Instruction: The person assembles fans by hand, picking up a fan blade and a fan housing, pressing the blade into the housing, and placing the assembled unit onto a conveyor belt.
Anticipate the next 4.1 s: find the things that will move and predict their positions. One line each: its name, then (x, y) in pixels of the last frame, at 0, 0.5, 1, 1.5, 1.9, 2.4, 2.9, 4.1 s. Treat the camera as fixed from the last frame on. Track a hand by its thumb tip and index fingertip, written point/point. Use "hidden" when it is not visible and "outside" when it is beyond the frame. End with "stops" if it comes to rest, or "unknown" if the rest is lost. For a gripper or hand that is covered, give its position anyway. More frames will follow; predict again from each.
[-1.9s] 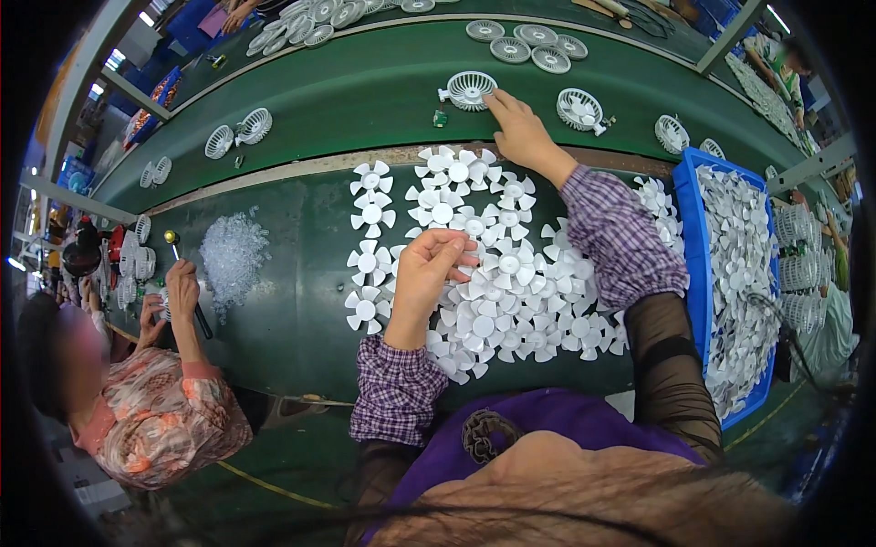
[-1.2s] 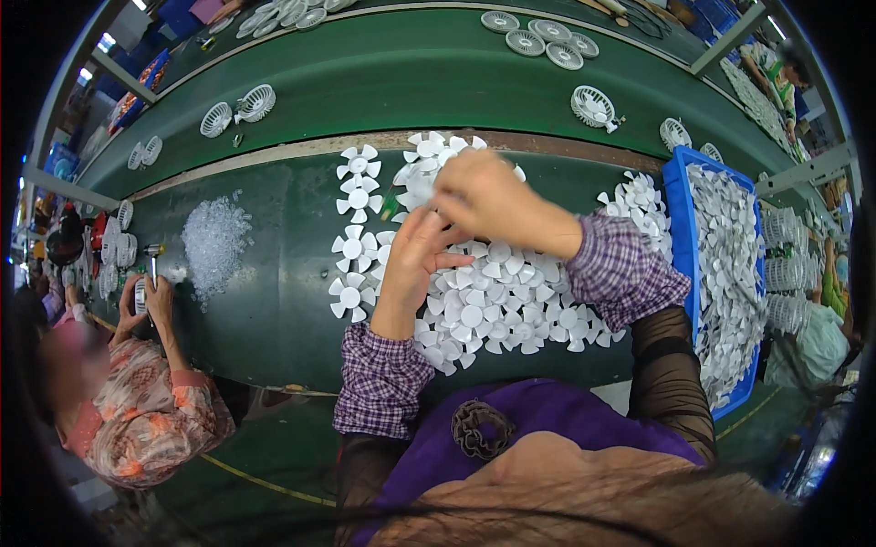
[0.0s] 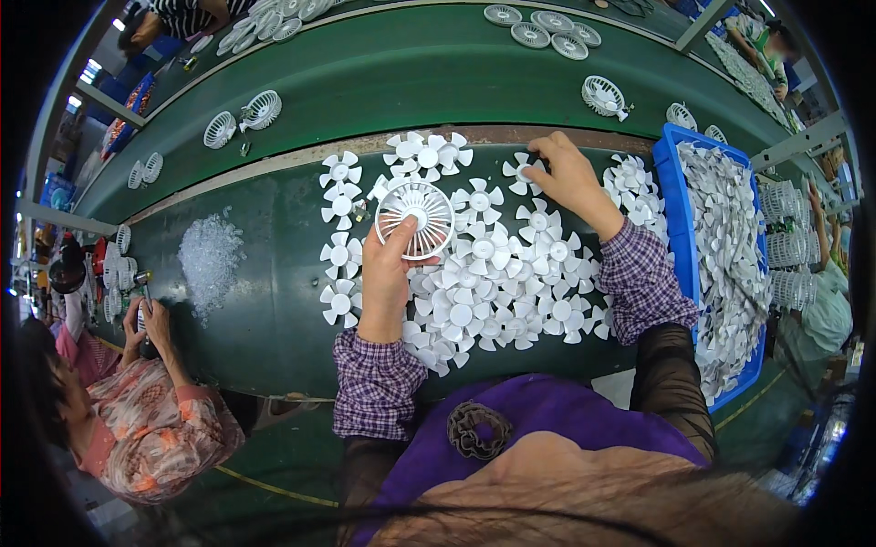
white round fan housing: (415, 220) (417, 222) (422, 224) (423, 227) (423, 224) (430, 222) (419, 228) (439, 239)
white plastic fan blade: (523, 172) (516, 172) (493, 183) (471, 202) (465, 196) (411, 226) (401, 232) (425, 240)
left hand: (409, 218)/(414, 209) (412, 217)/(417, 207) (418, 221)/(418, 208) (420, 222)/(419, 207) (424, 224)/(421, 206) (434, 243)/(431, 204) (434, 225)/(425, 205) (444, 244)/(436, 217)
right hand: (530, 170)/(536, 148) (524, 182)/(523, 161) (505, 190)/(505, 166) (486, 212)/(484, 183) (492, 203)/(490, 171) (450, 236)/(443, 207) (440, 237)/(430, 213) (457, 240)/(458, 211)

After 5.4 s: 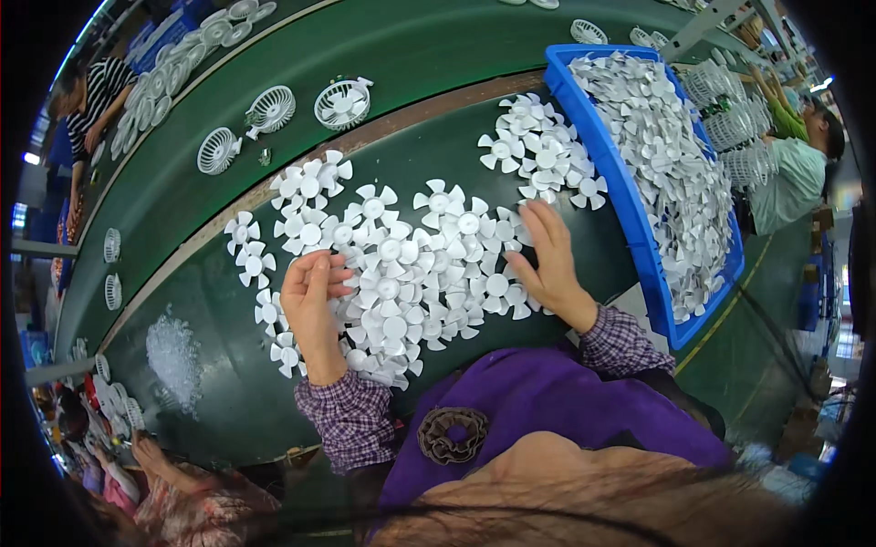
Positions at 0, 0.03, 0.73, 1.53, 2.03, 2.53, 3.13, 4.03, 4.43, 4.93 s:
white round fan housing: (218, 150) (218, 150) (218, 150) (218, 150) (218, 150) (218, 150) (273, 74) (295, 69) (245, 171) (241, 259)
white round fan housing: (271, 108) (271, 108) (271, 108) (271, 108) (271, 108) (271, 108) (271, 108) (317, 81) (305, 102) (281, 148)
white plastic fan blade: hidden hidden (494, 148) (421, 157) (430, 151) (446, 132) (454, 103) (472, 98) (430, 126) (423, 143)
left hand: (321, 259)/(327, 253) (323, 257)/(328, 251) (319, 256)/(325, 250) (320, 256)/(325, 249) (287, 274)/(291, 267) (269, 153)/(253, 131) (285, 59)/(283, 68) (307, 75)/(301, 77) (227, 178)/(224, 177) (240, 273)/(244, 253)
right hand: (512, 252)/(525, 208) (507, 251)/(520, 207) (485, 168)/(494, 139) (440, 160)/(432, 139) (440, 160)/(440, 146) (418, 164)/(422, 145) (410, 163)/(416, 147) (411, 167)/(417, 150) (416, 157)/(420, 135) (427, 148)/(426, 125)

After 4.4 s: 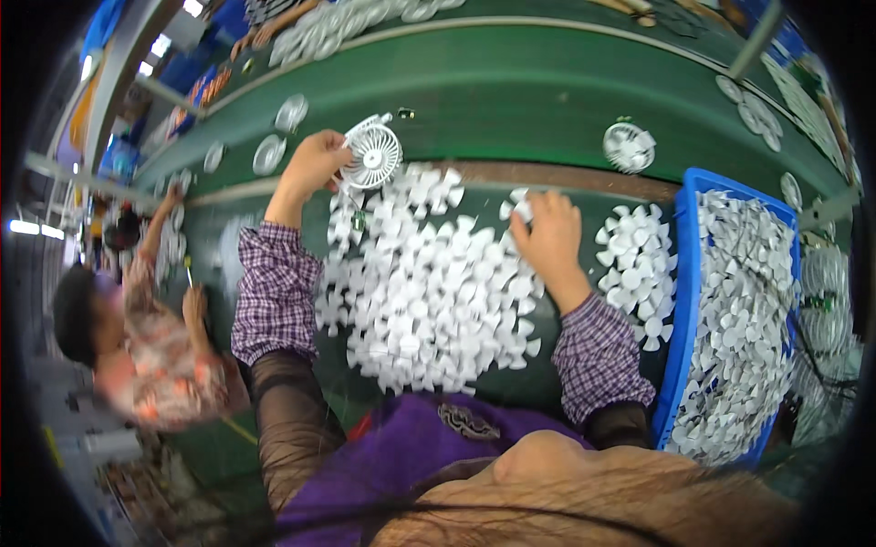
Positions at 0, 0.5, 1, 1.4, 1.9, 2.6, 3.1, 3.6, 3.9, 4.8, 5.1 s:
white round fan housing: (370, 155) (296, 275) (406, 274) (404, 282) (419, 291) (655, 164) stops
white round fan housing: (452, 117) (398, 162) (328, 231) (328, 231) (328, 231) (343, 219) (299, 215) (400, 238) (462, 247) (520, 178) (578, 153)
white plastic fan blade: (519, 208) (521, 210) (435, 261) (430, 266) (428, 284) (655, 164) stops
white plastic fan blade: hidden hidden hidden hidden hidden (518, 255) (521, 230) (505, 223) (465, 245) (521, 176) (578, 153)
left hand: (348, 157)/(348, 153) (322, 238)/(334, 223) (434, 272)/(444, 224) (447, 254)/(436, 223) (433, 269)/(427, 237) (325, 219)/(318, 216) (302, 233)/(308, 211) (406, 235)/(410, 206) (461, 253)/(462, 209) (406, 186)/(400, 170) (345, 142)/(337, 123)
right hand: (515, 218)/(528, 199) (526, 215)/(534, 194) (460, 265)/(461, 237) (468, 258)/(472, 224) (459, 262)/(464, 243) (527, 270)/(531, 248) (551, 213)/(549, 191) (507, 235)/(518, 206) (472, 253)/(479, 224) (535, 193)/(540, 181) (507, 215)/(516, 219)

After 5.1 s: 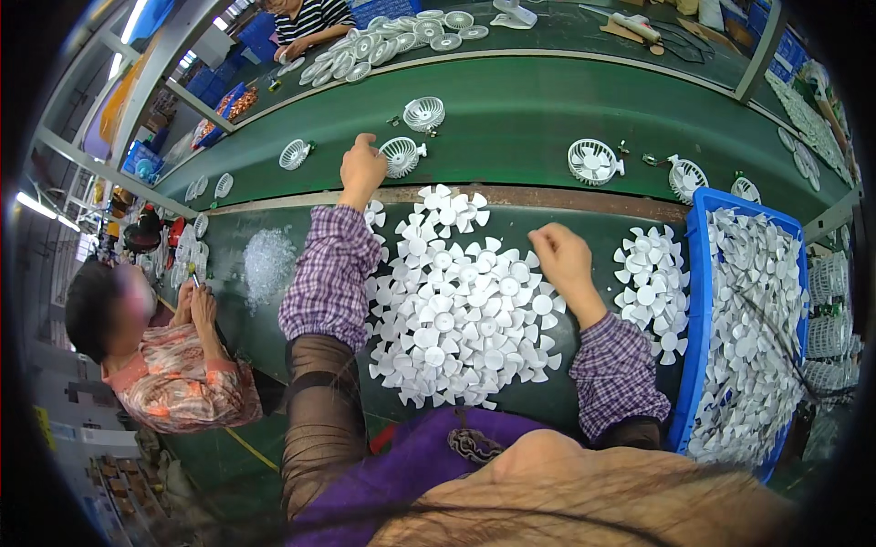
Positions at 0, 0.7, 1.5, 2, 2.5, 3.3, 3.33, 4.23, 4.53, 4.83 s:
white round fan housing: (398, 156) (401, 172) (376, 280) (405, 224) (427, 224) (469, 241) (470, 246) (547, 161) stops
white round fan housing: (424, 114) (404, 149) (366, 237) (366, 237) (366, 237) (366, 237) (366, 237) (366, 237) (374, 234) (379, 233)
white plastic fan blade: hidden hidden (522, 261) (541, 234) (526, 231) (476, 240) (480, 245) (530, 185) (545, 166) (545, 166)
white plastic fan blade: hidden hidden hidden hidden hidden hidden hidden hidden (468, 211) (449, 207)
left hand: (379, 157)/(372, 138) (386, 163)/(387, 152) (362, 270)/(379, 262) (397, 220)/(412, 207) (430, 221)/(433, 205) (458, 242)/(456, 217) (451, 242)/(450, 216) (379, 223)/(379, 215) (352, 225)/(341, 218) (362, 231)/(350, 226)
right hand: (536, 234)/(544, 239) (533, 232)/(540, 239) (535, 267)/(538, 260) (554, 250)/(553, 240) (547, 242)/(547, 215) (473, 258)/(481, 228) (470, 255)/(481, 223) (551, 216)/(554, 202) (488, 230)/(472, 209) (463, 232)/(447, 217)

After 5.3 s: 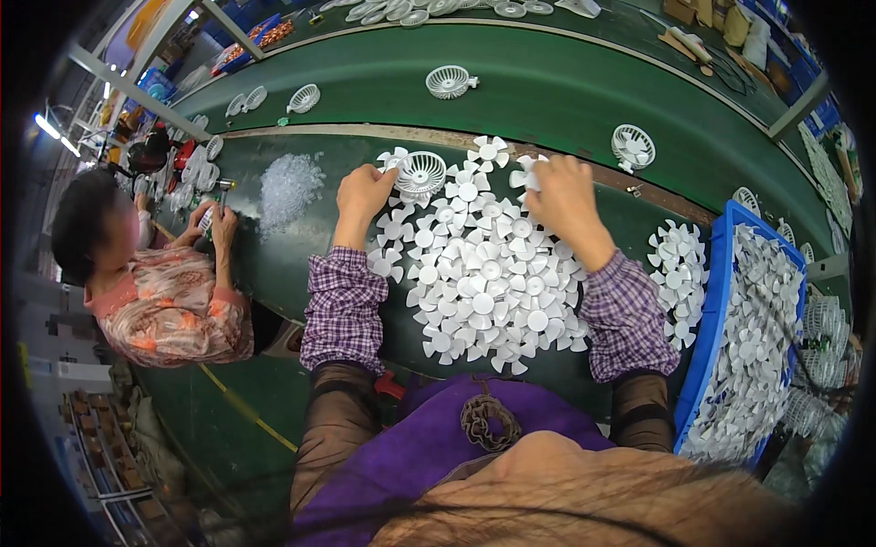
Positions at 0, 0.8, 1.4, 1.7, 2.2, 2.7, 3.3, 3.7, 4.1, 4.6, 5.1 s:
white round fan housing: (420, 175) (455, 173) (548, 197) (546, 209) (553, 224) (626, 147) (671, 156) stops
white round fan housing: (448, 82) (448, 82) (448, 82) (448, 82) (448, 82) (448, 82) (448, 82) (557, 95) (475, 106) (397, 196) (500, 159)
white plastic fan blade: (530, 175) (595, 195) (574, 206) (566, 210) (571, 218) (629, 147) (671, 156) stops
white plastic fan blade: hidden hidden hidden hidden hidden hidden (570, 203) (570, 203) (576, 201) (591, 189) (601, 201)
left hand: (395, 173)/(377, 184) (437, 182)/(451, 169) (540, 216)/(537, 186) (525, 212)/(523, 188) (528, 224)/(524, 203) (485, 144)/(479, 129) (549, 163)/(538, 156) (527, 106)/(522, 101) (452, 123)/(461, 117) (379, 198)/(397, 187) (479, 160)/(485, 154)
right hand: (536, 193)/(540, 173) (584, 207)/(594, 189) (540, 225)/(551, 199) (557, 215)/(575, 183) (538, 229)/(547, 206) (602, 183)/(605, 177) (589, 189)/(591, 191) (585, 190)/(586, 192) (572, 203)/(581, 192) (597, 193)/(590, 185) (602, 209)/(609, 193)

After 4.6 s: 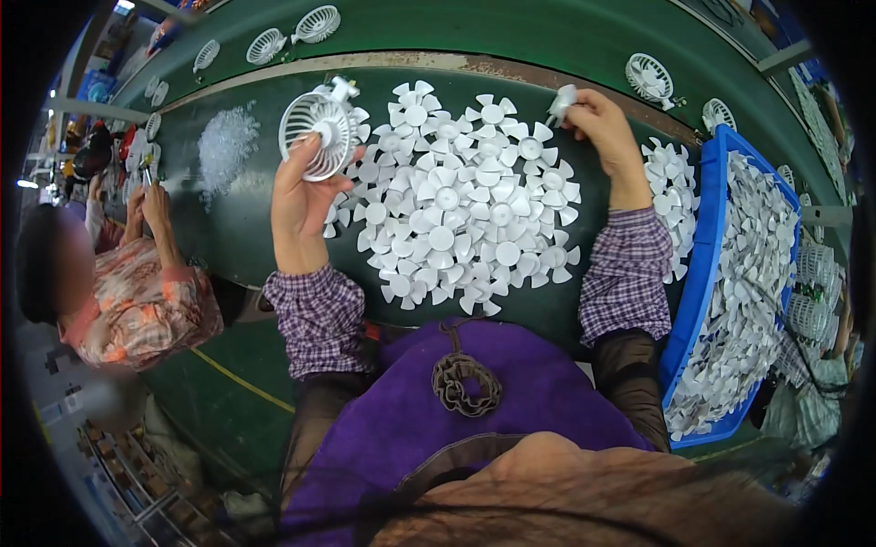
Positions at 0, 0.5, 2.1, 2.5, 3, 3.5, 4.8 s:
white round fan housing: (318, 135) (433, 66) (515, 107) (660, 66) (700, 99) stops
white round fan housing: (266, 46) (266, 46) (266, 46) (266, 46) (266, 46) outside (281, 253)
white plastic fan blade: (561, 105) (574, 118) (509, 113) (656, 67) (697, 94) stops
left hand: (309, 140)/(329, 124) (420, 80)/(429, 73) (489, 134)/(483, 93) (376, 124)/(377, 110) (316, 81)/(308, 66) (360, 16)/(346, 25) (311, 212)/(307, 191)
right hand: (568, 110)/(560, 102) (575, 128)/(583, 110) (527, 129)/(536, 105) (618, 98)/(643, 89) (543, 115)/(558, 127) (542, 109)/(556, 123) (509, 118)/(509, 104)

